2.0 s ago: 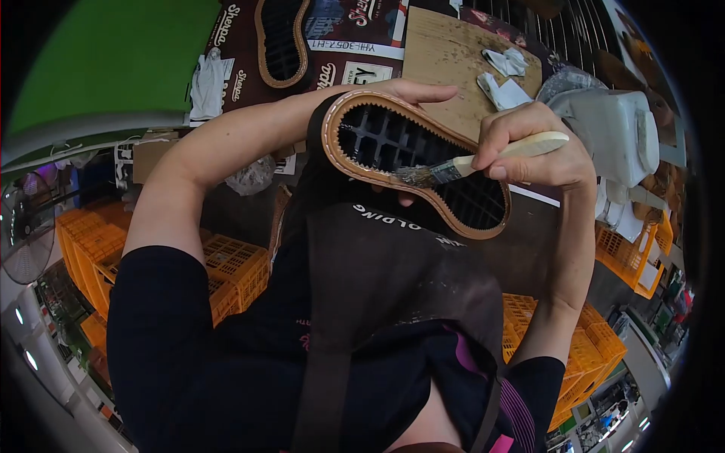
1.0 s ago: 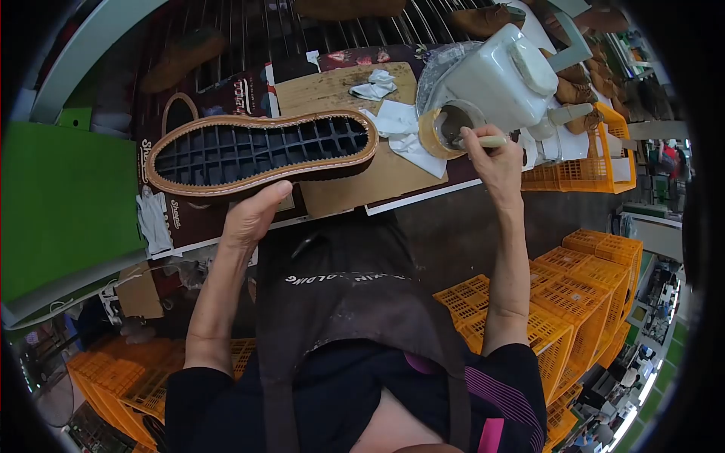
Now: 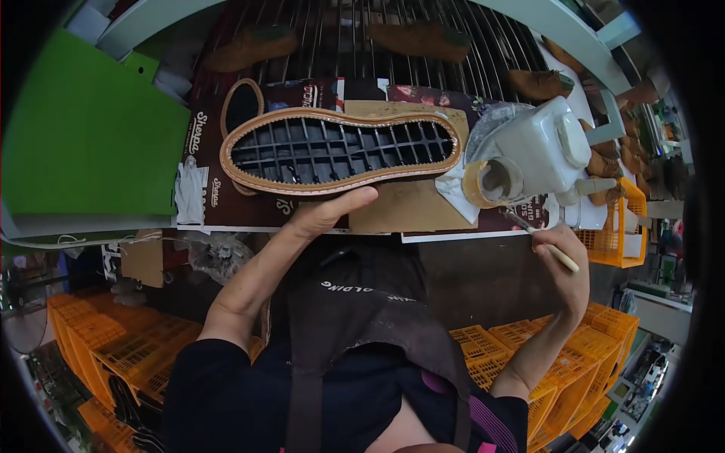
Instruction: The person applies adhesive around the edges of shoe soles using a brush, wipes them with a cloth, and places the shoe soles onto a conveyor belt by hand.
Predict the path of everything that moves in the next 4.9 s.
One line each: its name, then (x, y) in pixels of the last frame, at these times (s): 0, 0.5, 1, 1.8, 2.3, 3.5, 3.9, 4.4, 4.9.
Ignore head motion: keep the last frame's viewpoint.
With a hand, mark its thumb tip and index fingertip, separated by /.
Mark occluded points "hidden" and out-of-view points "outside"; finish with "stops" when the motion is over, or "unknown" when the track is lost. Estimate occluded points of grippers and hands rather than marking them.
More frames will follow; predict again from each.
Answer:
black shoe sole with tan rim: (340, 152) (365, 166) (374, 180) (392, 178) (378, 194) (354, 169) (350, 173) (344, 164) (346, 176)
brush with cream handle: (542, 239) (502, 203) (443, 209) (373, 223) (389, 192) (434, 142) (406, 156) (410, 192) (413, 209)
left hand: (369, 194)/(375, 170) (417, 202)/(428, 153) (432, 215)/(406, 131) (398, 222)/(413, 202) (402, 256)/(410, 245) (316, 137)/(367, 147) (317, 144)/(361, 154) (306, 139)/(352, 152) (306, 154)/(352, 162)
right hand: (540, 248)/(540, 235) (501, 208)/(511, 200) (425, 206)/(444, 199) (357, 225)/(370, 211) (374, 201)/(382, 185) (433, 156)/(431, 136) (417, 158)/(402, 154) (401, 211)/(396, 196) (413, 223)/(402, 207)

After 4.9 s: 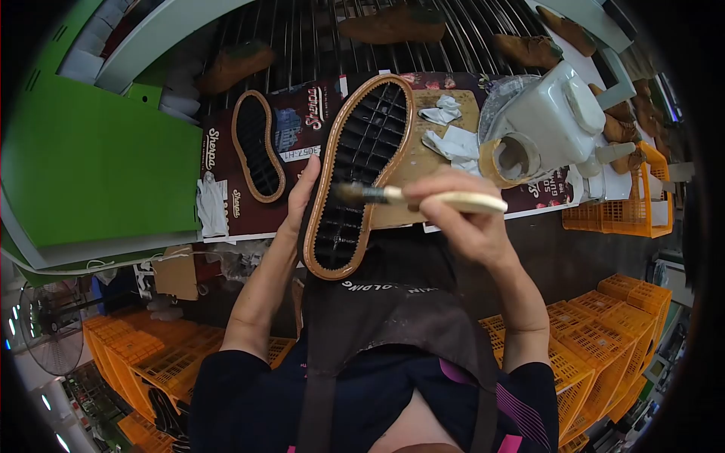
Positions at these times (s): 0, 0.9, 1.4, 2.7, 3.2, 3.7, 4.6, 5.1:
black shoe sole with tan rim: (356, 172) (356, 194) (354, 185) (280, 150) (302, 227) (348, 217) (345, 187) (271, 121)
brush with cream handle: (419, 197) (486, 133) (467, 137) (478, 155) (476, 168) (463, 205) (447, 210) (496, 142)
left hand: (313, 155)/(359, 157) (303, 180)/(352, 175) (308, 178)/(351, 173) (341, 210)/(334, 179) (378, 206)/(352, 123) (361, 175)/(348, 136) (351, 139)/(331, 119) (249, 142)/(279, 115)
right hand: (421, 212)/(408, 196) (481, 142)/(476, 127) (474, 135)/(467, 127) (494, 148)/(485, 143) (485, 158)/(484, 164) (466, 193)/(472, 205) (452, 196)/(453, 205) (478, 138)/(475, 115)

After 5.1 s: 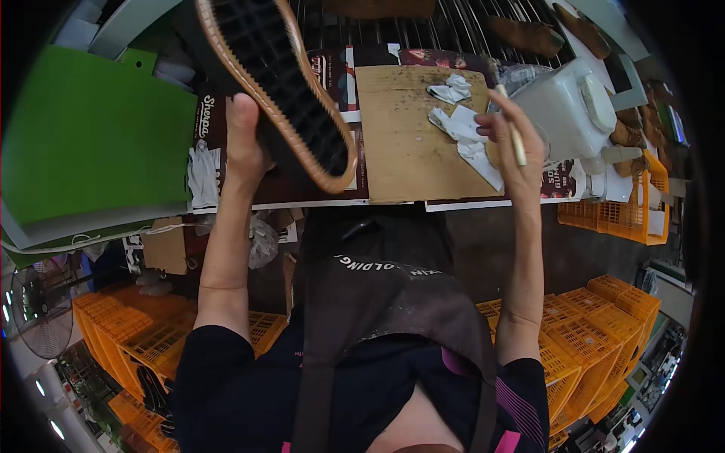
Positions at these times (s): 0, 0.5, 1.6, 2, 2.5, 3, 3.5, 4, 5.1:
black shoe sole with tan rim: (275, 79) (326, 172) (339, 181) (338, 184) (338, 179) (344, 195) (327, 194) (334, 206) (345, 208)
brush with cream handle: (512, 125) (484, 98) (503, 99) (481, 100) (492, 104) (496, 94) (506, 116) (499, 124) (457, 169)
white wiping cloth: (467, 138) (458, 125) (480, 134) (460, 124) (468, 122) (471, 123) stops
left hand: (249, 100)/(284, 75) (276, 137)/(343, 140) (277, 148)/(342, 161) (288, 148)/(359, 175) (293, 148)/(364, 170) (302, 152)/(370, 192) (305, 144)/(376, 177) (310, 146)/(378, 182) (315, 165)/(349, 164)
right hand: (494, 118)/(492, 94) (465, 112)/(468, 94) (474, 119)/(480, 91) (445, 131)/(457, 100) (449, 130)/(465, 105) (462, 108)/(472, 90) (515, 121)/(512, 110) (503, 121)/(499, 117) (479, 189)/(480, 168)

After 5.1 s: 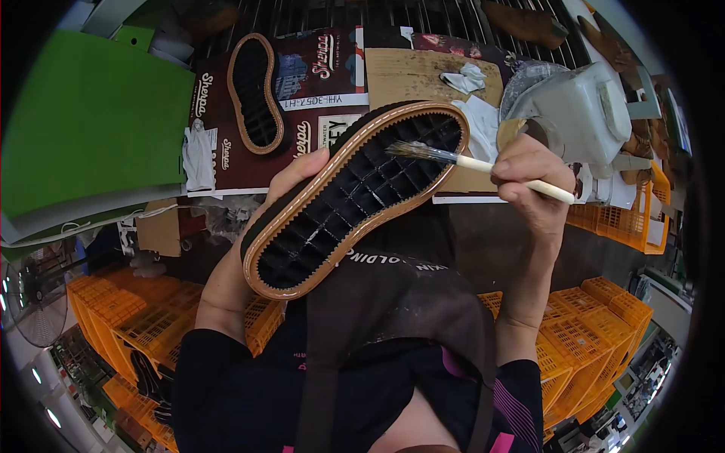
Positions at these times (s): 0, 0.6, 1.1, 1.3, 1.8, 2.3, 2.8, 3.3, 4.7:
black shoe sole with tan rim: (351, 198) (368, 191) (359, 194) (339, 154) (270, 123) hidden hidden hidden hidden
black shoe sole with tan rim: (255, 94) (255, 94) (255, 94) (255, 94) (255, 94) (255, 94) (255, 94) (254, 87) (437, 134)
brush with cream handle: (478, 166) (521, 104) (477, 102) (513, 95) (492, 118) (524, 130) (510, 144) (575, 166) (553, 189)
left hand: (321, 150)/(358, 151) (334, 172)/(373, 163) (331, 168)/(369, 164) (293, 122)/(362, 130) (218, 119)/(298, 94) unknown
right hand: (500, 190)/(503, 167) (481, 132)/(495, 110) (431, 108)/(457, 91) (461, 107)/(484, 99) (437, 144)/(455, 128) (473, 150)/(491, 138) (476, 164)/(483, 143) (573, 174)/(573, 165) (555, 210)/(555, 200)

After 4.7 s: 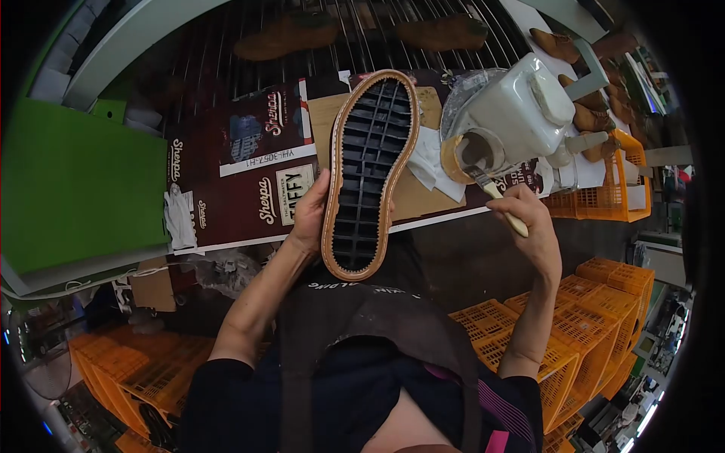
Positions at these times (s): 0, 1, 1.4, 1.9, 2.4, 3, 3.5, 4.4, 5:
black shoe sole with tan rim: (367, 173) (411, 188) (401, 188) (375, 177) (360, 168) (365, 187) (367, 206) (341, 237) (347, 240)
brush with cream handle: (494, 195) (471, 172) (443, 189) (409, 206) (389, 228) (391, 256) (382, 264) (329, 261) (337, 230)
left hand: (323, 168)/(378, 178) (367, 181)/(410, 189) (357, 173)/(401, 179) (329, 152)/(374, 155) (313, 143)/(368, 150) (319, 143)/(375, 150) (336, 147)/(384, 168) (326, 183)/(362, 216) (345, 189)/(366, 246)
right hand: (501, 214)/(497, 204) (476, 187)/(483, 176) (448, 198)/(450, 186) (413, 215)/(414, 204) (393, 235)/(393, 226) (400, 262)/(398, 251) (390, 273)/(392, 258) (344, 270)/(339, 254) (354, 231)/(344, 221)

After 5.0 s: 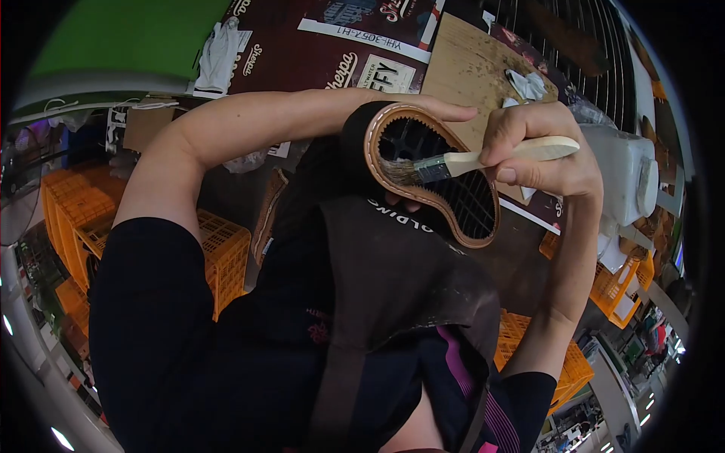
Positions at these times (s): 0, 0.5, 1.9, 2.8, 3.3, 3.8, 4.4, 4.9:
black shoe sole with tan rim: (433, 170) (432, 169) (431, 67) (486, 78) (486, 97) (498, 100) (478, 101) (459, 97)
brush with cream handle: (478, 161) (515, 202) (594, 237) (613, 219) (571, 181) (527, 160) (513, 172) (527, 153)
left hand: (472, 119)/(451, 189) (470, 98)/(465, 175) (438, 115)/(449, 95) (519, 152)/(562, 121) (530, 166)/(560, 109) (535, 164)/(527, 53) (502, 179)/(517, 141) (480, 204)/(486, 191)
right hand: (500, 176)/(491, 157) (526, 216)/(522, 203) (592, 231)/(591, 229) (612, 244)/(617, 235) (557, 172)/(575, 182) (507, 156)/(534, 162) (485, 173)/(520, 171) (504, 167)/(540, 156)

